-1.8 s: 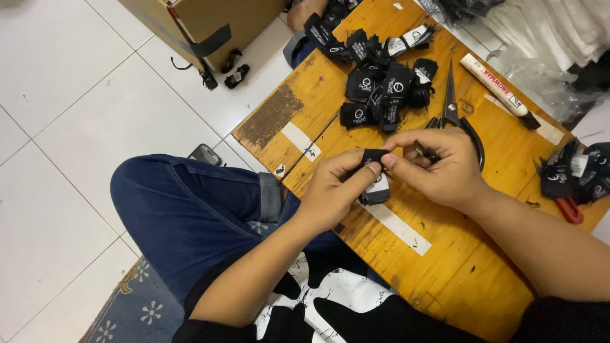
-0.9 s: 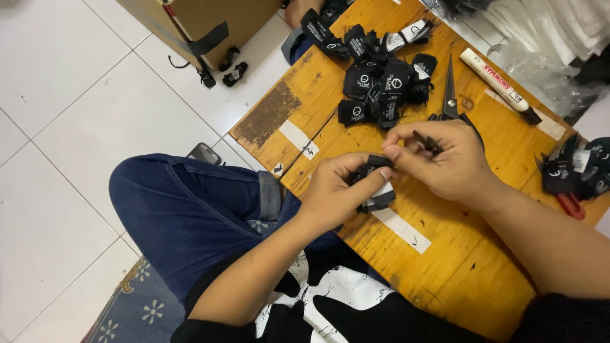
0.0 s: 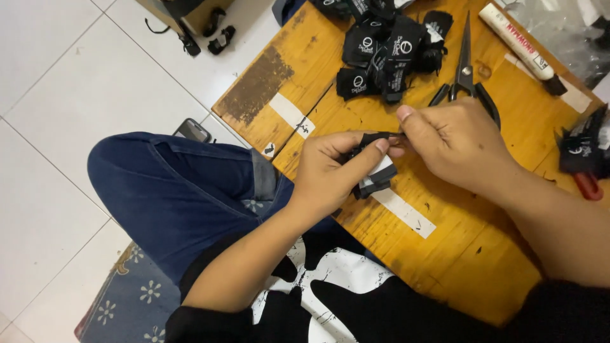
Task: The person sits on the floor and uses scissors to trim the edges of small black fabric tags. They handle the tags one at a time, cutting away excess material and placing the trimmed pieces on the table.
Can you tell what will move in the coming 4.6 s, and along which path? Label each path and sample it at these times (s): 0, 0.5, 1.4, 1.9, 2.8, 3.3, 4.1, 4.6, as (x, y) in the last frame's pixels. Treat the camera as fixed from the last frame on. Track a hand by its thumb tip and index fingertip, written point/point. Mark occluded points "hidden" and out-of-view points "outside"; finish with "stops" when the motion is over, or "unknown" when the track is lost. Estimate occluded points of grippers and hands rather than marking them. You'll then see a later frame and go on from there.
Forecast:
left hand: (384, 144)/(396, 142) (385, 145)/(395, 145) (387, 147)/(396, 150) (389, 150)/(398, 153) (396, 152)/(401, 150) stops
right hand: (401, 111)/(427, 159) (399, 110)/(396, 150) (398, 112)/(420, 162) (395, 114)/(393, 156) (397, 116)/(428, 164) (394, 113)/(411, 165) (395, 117)/(406, 167) (395, 119)/(405, 168)

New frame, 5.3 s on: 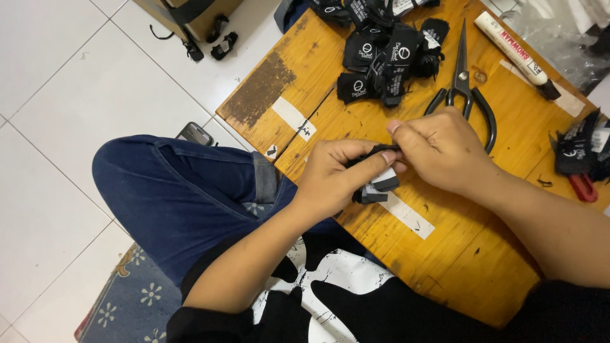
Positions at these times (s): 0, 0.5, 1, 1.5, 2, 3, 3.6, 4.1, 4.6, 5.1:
small black thread snips: (395, 148) (394, 148) (394, 147) (395, 149) (394, 149) (394, 148) (394, 148) (394, 148) (447, 103) (477, 90)
left hand: (395, 151)/(401, 151) (396, 153)/(401, 156) (396, 154)/(401, 155) (399, 152)/(402, 156) (400, 155)/(403, 163) (401, 154)/(403, 166) (401, 151)/(400, 167) (402, 154)/(402, 168) (396, 158)/(404, 160) (406, 161)/(406, 144)
right hand: (397, 122)/(415, 167) (394, 122)/(413, 170) (393, 122)/(407, 172) (394, 123)/(402, 171) (392, 122)/(403, 172) (393, 123)/(405, 173) (393, 124)/(406, 173) (392, 124)/(402, 172) (486, 86)/(416, 119) (435, 90)/(424, 93)

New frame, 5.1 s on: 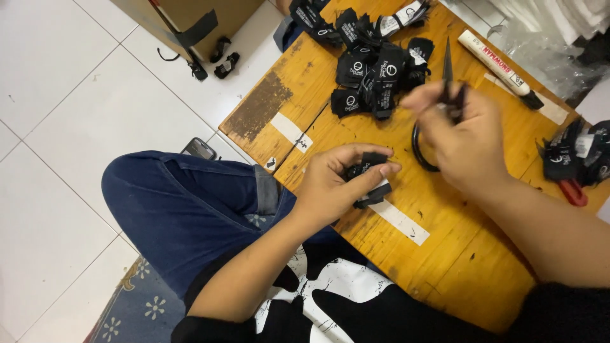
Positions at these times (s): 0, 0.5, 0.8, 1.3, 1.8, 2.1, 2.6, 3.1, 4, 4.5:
bunch of black and white fabric tags: (372, 181) (373, 183) (371, 185) (365, 180) (369, 182) (366, 177) (365, 176) (367, 177) (368, 176) (368, 167)
small black thread snips: (454, 103) (445, 110) (463, 89) (408, 134) (432, 121) (396, 145) (392, 147) (391, 151) (421, 139) (440, 145)
left hand: (392, 169)/(392, 153) (390, 173)/(326, 100) (391, 173)/(323, 99) (377, 168)/(321, 104) (381, 171)/(330, 104) (376, 163)/(326, 100) (378, 161)/(334, 95) (379, 162)/(341, 95) (378, 166)/(331, 102) (360, 156)/(351, 104)
right hand: (416, 103)/(407, 107) (413, 121)/(398, 117) (425, 96)/(415, 102) (372, 166)/(370, 155) (382, 143)/(383, 136) (397, 115)/(397, 167) (394, 124)/(413, 168) (385, 126)/(410, 172) (379, 161)/(381, 144) (387, 156)/(385, 149)

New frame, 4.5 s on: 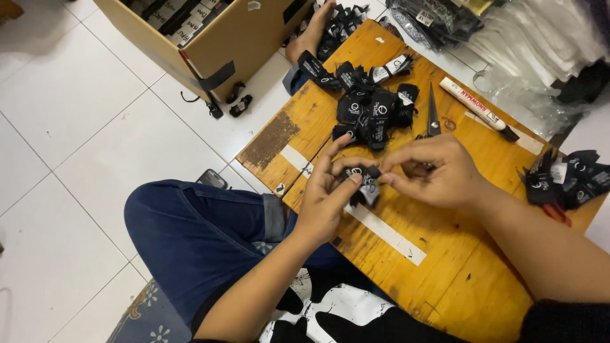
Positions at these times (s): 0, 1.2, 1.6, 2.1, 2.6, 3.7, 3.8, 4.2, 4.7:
small black thread snips: (422, 166) (411, 155) (414, 154) (414, 176) (428, 147) (420, 146) (419, 135) (388, 165) (385, 169)
left hand: (357, 176)/(348, 134) (379, 188)/(372, 151) (369, 174)/(378, 175) (369, 177)/(382, 173) (372, 177)/(381, 185) (375, 173)/(380, 167) (371, 171)/(377, 171) (368, 173)/(373, 175) (372, 178)/(375, 180)
right hand: (380, 176)/(377, 170) (378, 179)/(380, 171) (379, 174)/(380, 167) (374, 184)/(380, 180) (386, 156)/(379, 156) (383, 154)/(381, 147) (397, 147)/(386, 150) (385, 144)/(393, 184) (385, 148)/(399, 188)

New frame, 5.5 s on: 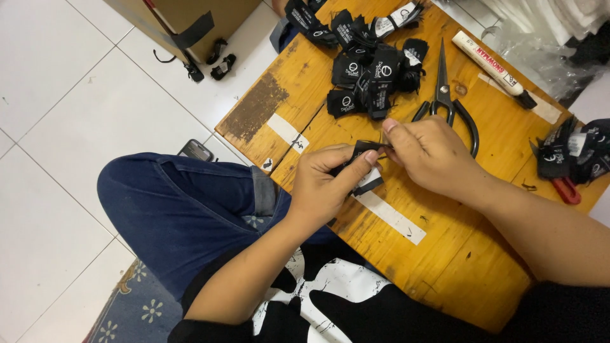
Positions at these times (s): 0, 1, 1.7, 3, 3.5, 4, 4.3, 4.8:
small black thread snips: (388, 146) (387, 146) (388, 152) (414, 123) (423, 142) (409, 182) (416, 137) (423, 134)
left hand: (375, 154)/(381, 156) (377, 155)/(382, 154) (381, 159)/(386, 155) (381, 160)/(386, 162) (359, 154)/(374, 144) (355, 159)/(347, 97) (356, 163)/(338, 104) (374, 159)/(381, 155)
right hand: (390, 121)/(405, 168) (394, 120)/(414, 167) (388, 129)/(409, 171) (425, 83)/(401, 142) (371, 154)/(371, 149) (375, 200)/(363, 189) (375, 158)/(375, 143) (379, 159)/(377, 151)

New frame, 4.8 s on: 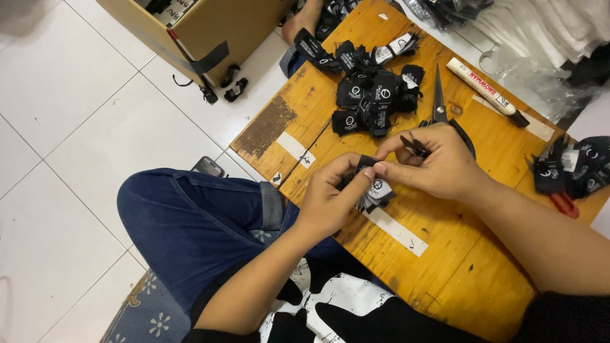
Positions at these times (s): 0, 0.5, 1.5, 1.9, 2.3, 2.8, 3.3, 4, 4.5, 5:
small black thread snips: (417, 149) (420, 141) (384, 157) (383, 161) (382, 162) (382, 162) (391, 148) (385, 157) stops
right hand: (378, 171)/(377, 164) (382, 155)/(380, 150) (385, 133)/(393, 175) (387, 134)/(397, 179) (388, 135)/(395, 179) (388, 136)/(396, 180) (398, 121)/(399, 173) (391, 134)/(411, 177) stops

